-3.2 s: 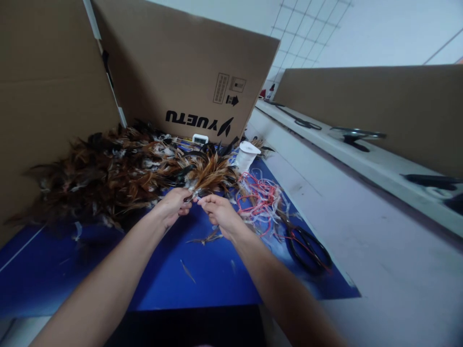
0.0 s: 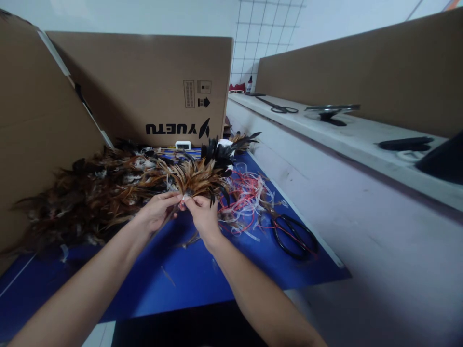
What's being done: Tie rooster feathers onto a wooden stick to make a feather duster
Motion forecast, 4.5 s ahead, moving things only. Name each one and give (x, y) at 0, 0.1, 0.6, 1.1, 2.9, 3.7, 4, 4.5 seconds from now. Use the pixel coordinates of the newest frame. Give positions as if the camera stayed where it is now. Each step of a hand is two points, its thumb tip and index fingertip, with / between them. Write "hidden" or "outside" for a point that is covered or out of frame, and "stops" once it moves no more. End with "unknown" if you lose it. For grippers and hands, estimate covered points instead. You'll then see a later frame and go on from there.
partly made feather duster on a wooden stick: (199, 178) (198, 179) (194, 180) (191, 181) (190, 187) (185, 184) stops
small tuft of brown rooster feathers: hidden hidden hidden hidden (110, 208) (186, 197) (186, 198) hidden
left hand: (185, 198)/(184, 197) (184, 200)/(184, 202) (184, 201)/(181, 205) (183, 202)/(184, 204) (178, 203)/(183, 204) (183, 206)/(181, 210) stops
right hand: (188, 197)/(182, 207) (186, 199)/(182, 210) (185, 201)/(186, 212) (185, 203)/(187, 212) (125, 214)/(128, 214) (182, 210)/(185, 211) (181, 208)/(186, 210) (183, 208)/(187, 207)

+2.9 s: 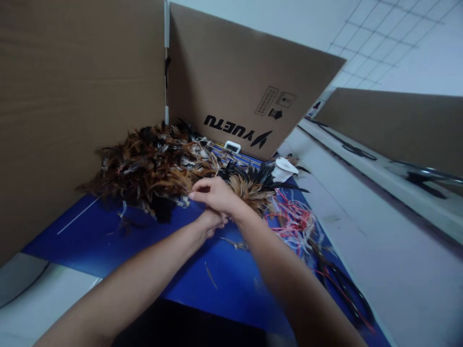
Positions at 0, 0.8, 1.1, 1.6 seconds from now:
small tuft of brown rooster feathers: (179, 184) (249, 203) (246, 203) hidden
left hand: (231, 203)/(232, 205) (242, 210)/(236, 213) stops
right hand: (192, 196)/(192, 196) (243, 214)/(242, 215) (240, 211)/(240, 214) (238, 211)/(240, 211)

